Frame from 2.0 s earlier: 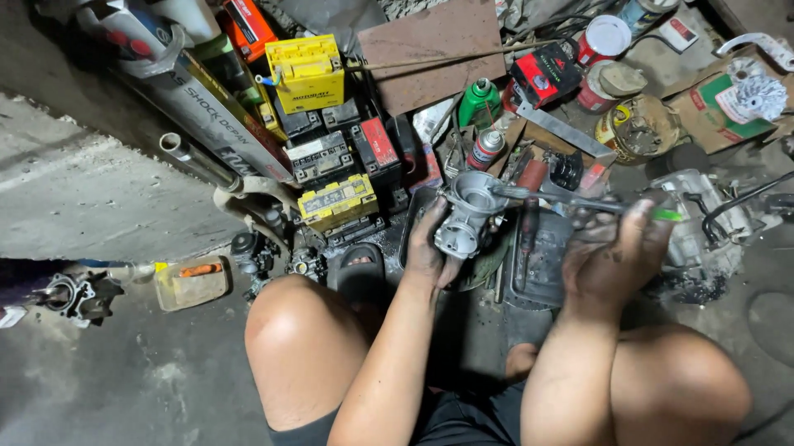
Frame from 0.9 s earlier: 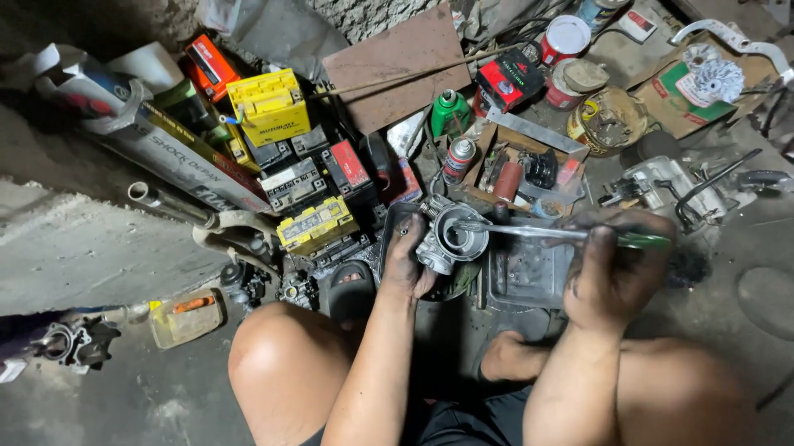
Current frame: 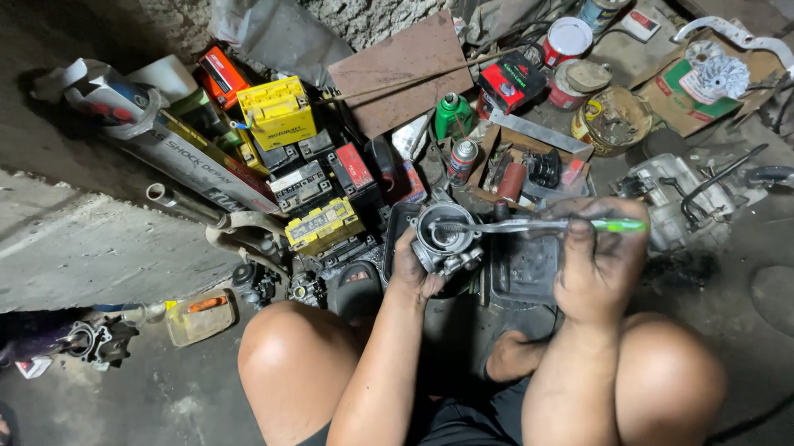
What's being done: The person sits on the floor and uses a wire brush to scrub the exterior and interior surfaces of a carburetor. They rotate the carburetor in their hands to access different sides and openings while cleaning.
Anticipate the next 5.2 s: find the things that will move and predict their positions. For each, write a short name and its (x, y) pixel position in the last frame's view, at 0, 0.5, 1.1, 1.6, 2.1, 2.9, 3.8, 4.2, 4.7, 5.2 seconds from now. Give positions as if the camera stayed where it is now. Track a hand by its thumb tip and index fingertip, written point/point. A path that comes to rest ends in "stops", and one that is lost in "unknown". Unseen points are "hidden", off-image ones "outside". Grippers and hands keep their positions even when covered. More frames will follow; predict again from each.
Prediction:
silver metal carburetor: (447, 240) (447, 254) (454, 261) (450, 257) (458, 271) (463, 278) (433, 204) (412, 202) (400, 202) (403, 201)
scrub brush with green-tipped handle: (540, 225) (572, 217) (541, 212) (550, 212) (596, 227) (568, 213) (556, 188) (483, 198) (467, 206) (469, 205)
left hand: (425, 220)/(447, 220) (430, 229)/(453, 228) (435, 224)/(453, 232) (432, 231)/(458, 237) (445, 244)/(468, 249) (454, 247)/(472, 264) (406, 202)/(409, 195) (384, 187)/(389, 192) (360, 197)/(387, 185) (367, 204)/(394, 188)
right hand: (572, 217)/(580, 209) (615, 216)/(632, 198) (598, 196)/(600, 193) (597, 200)/(608, 186) (643, 218)/(655, 204) (596, 192)/(606, 177) (574, 175)/(585, 166) (485, 189)/(485, 184) (464, 210)/(464, 200) (469, 199)/(472, 195)

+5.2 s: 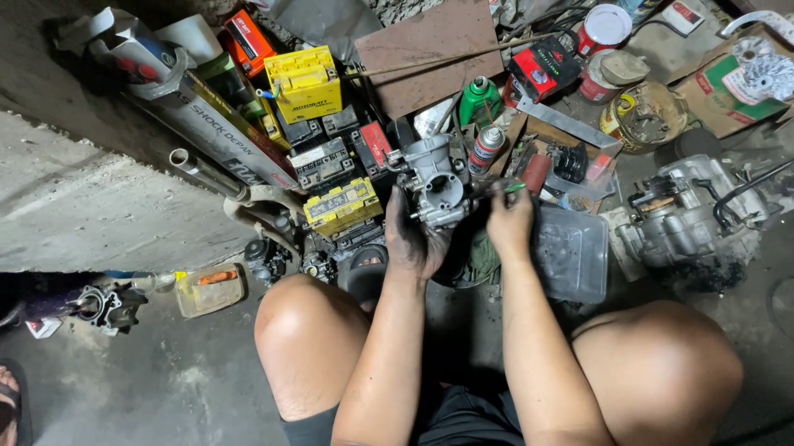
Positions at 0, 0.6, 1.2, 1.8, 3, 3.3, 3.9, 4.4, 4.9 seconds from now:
silver metal carburetor: (433, 181) (428, 178) (441, 186) (450, 183) (437, 181) (440, 182) (443, 184) (438, 183) (427, 188)
scrub brush with green-tipped handle: (494, 192) (549, 190) (530, 193) (541, 195) (547, 195) (543, 195) (541, 195) (560, 190) (495, 197)
left hand: (397, 181)/(425, 167) (387, 164)/(422, 165) (403, 169)/(434, 170) (429, 177)/(402, 190) (432, 164)/(382, 186) (440, 160)/(379, 183) (440, 171)/(387, 191) (442, 162)/(374, 187) (419, 178)/(394, 183)
right hand: (495, 186)/(498, 182) (611, 178)/(605, 173) (593, 178)/(583, 174) (598, 181)/(594, 174) (603, 181)/(600, 179) (597, 182)/(594, 179) (597, 183)/(598, 182) (620, 180)/(622, 177) (501, 189)/(503, 187)

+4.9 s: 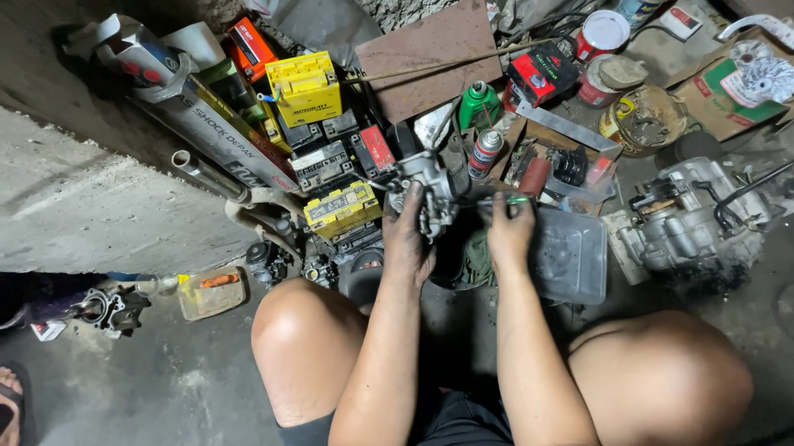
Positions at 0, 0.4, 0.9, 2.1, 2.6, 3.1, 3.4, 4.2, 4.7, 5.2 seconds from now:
silver metal carburetor: (426, 193) (445, 197) (430, 188) (430, 195) (436, 197) (446, 194) (443, 195) (454, 197) (460, 206) (446, 204)
scrub brush with green-tipped handle: (494, 202) (498, 208) (564, 200) (556, 201) (557, 200) (553, 198) (558, 199) (552, 205) (542, 209) (562, 204)
left hand: (417, 183)/(393, 188) (396, 184)/(434, 168) (412, 189)/(411, 176) (437, 191)/(416, 182) (435, 182)/(405, 185) (427, 184)/(433, 179) (424, 187)/(430, 181) (415, 186)/(425, 188) (436, 189)/(418, 196) (420, 186)/(433, 182)
right hand: (499, 194)/(502, 192) (492, 207)/(492, 200) (619, 185)/(609, 189) (607, 189)/(611, 184) (613, 187)/(616, 185) (611, 186)/(606, 184) (614, 190)/(614, 188) (608, 191)/(605, 192) (601, 189)/(594, 190) (610, 192)/(614, 188)

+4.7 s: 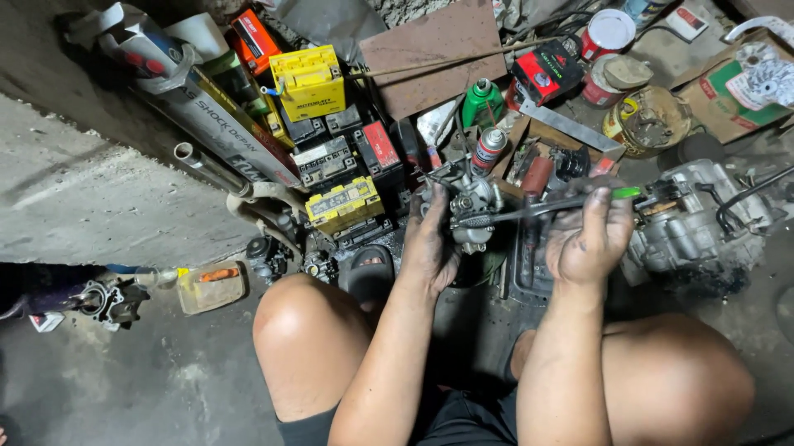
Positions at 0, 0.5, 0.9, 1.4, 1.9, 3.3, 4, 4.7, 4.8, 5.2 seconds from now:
scrub brush with green-tipped handle: (548, 207) (569, 202) (563, 203) (553, 206) (536, 211) (568, 193) (584, 191) stops
left hand: (439, 186)/(420, 192) (423, 182)/(437, 178) (436, 171)/(419, 187) (449, 181)/(432, 185) (449, 174)/(427, 182) (446, 188)/(432, 182) (441, 194)/(440, 176) (429, 188)/(436, 176) stops
right hand: (610, 187)/(603, 188) (620, 191)/(623, 187) (616, 194)/(618, 190) (602, 189)/(594, 189) (579, 190)/(567, 191) (632, 185)/(626, 184) (642, 189)/(639, 190) (640, 193)/(638, 192) (637, 190)/(640, 186) (635, 190)/(640, 185)

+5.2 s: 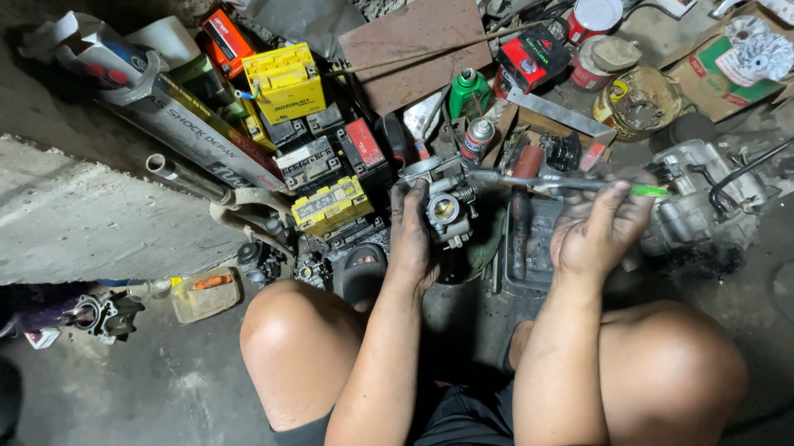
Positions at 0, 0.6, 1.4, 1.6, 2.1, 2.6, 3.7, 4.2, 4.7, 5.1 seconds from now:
scrub brush with green-tipped handle: (566, 183) (550, 182) (534, 201) (549, 199) (525, 205) (502, 210) (515, 205) (515, 206) (504, 206) (511, 205)
left hand: (416, 187)/(424, 174) (422, 181)/(419, 177) (432, 186)/(411, 184) (414, 182)/(393, 188) (427, 182)/(414, 190) (435, 177)/(404, 201) (429, 178)/(415, 189) (429, 176)/(434, 189) (407, 176)/(424, 179) (407, 179)/(423, 181)
right hand: (620, 182)/(625, 177) (612, 177)/(613, 173) (586, 179)/(579, 182) (603, 184)/(598, 184) (565, 185)/(563, 184) (512, 192)/(509, 194) (554, 189)/(549, 187) (545, 190)/(538, 187) (535, 186)/(527, 187) (545, 183)/(538, 187)

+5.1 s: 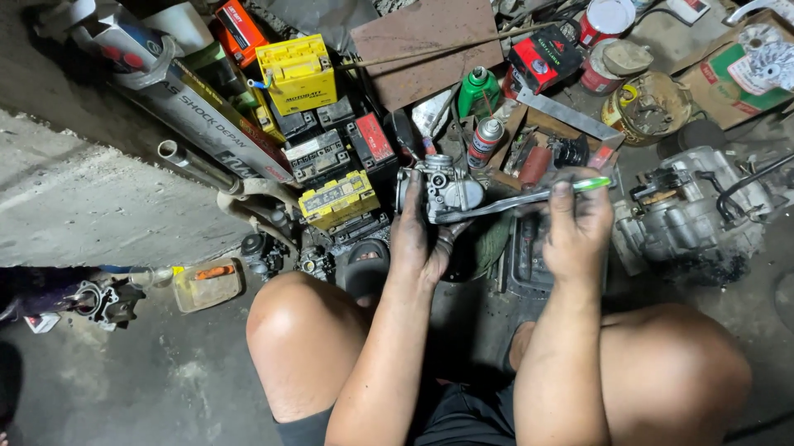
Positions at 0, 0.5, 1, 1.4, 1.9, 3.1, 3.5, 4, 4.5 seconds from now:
silver metal carburetor: (443, 191) (435, 190) (430, 185) (430, 185) (429, 184) (436, 189) (430, 193) (423, 189) (432, 193)
scrub brush with green-tipped handle: (522, 201) (527, 205) (531, 197) (546, 195) (542, 197) (556, 199) (540, 202) (559, 198) (569, 199)
left hand: (417, 172)/(433, 175) (433, 169)/(411, 172) (403, 164)/(421, 171) (396, 162)/(427, 169) (398, 164)/(425, 169) (394, 159)/(445, 171) (385, 174)/(441, 180) (381, 174)/(436, 174) (390, 169)/(442, 171)
right hand: (558, 179)/(550, 183) (550, 196)/(548, 198) (571, 179)/(560, 179) (606, 180)/(592, 179) (588, 178)/(583, 180) (615, 185)/(609, 181) (612, 183)/(601, 181) (623, 184)/(611, 183) (644, 186)/(631, 181)

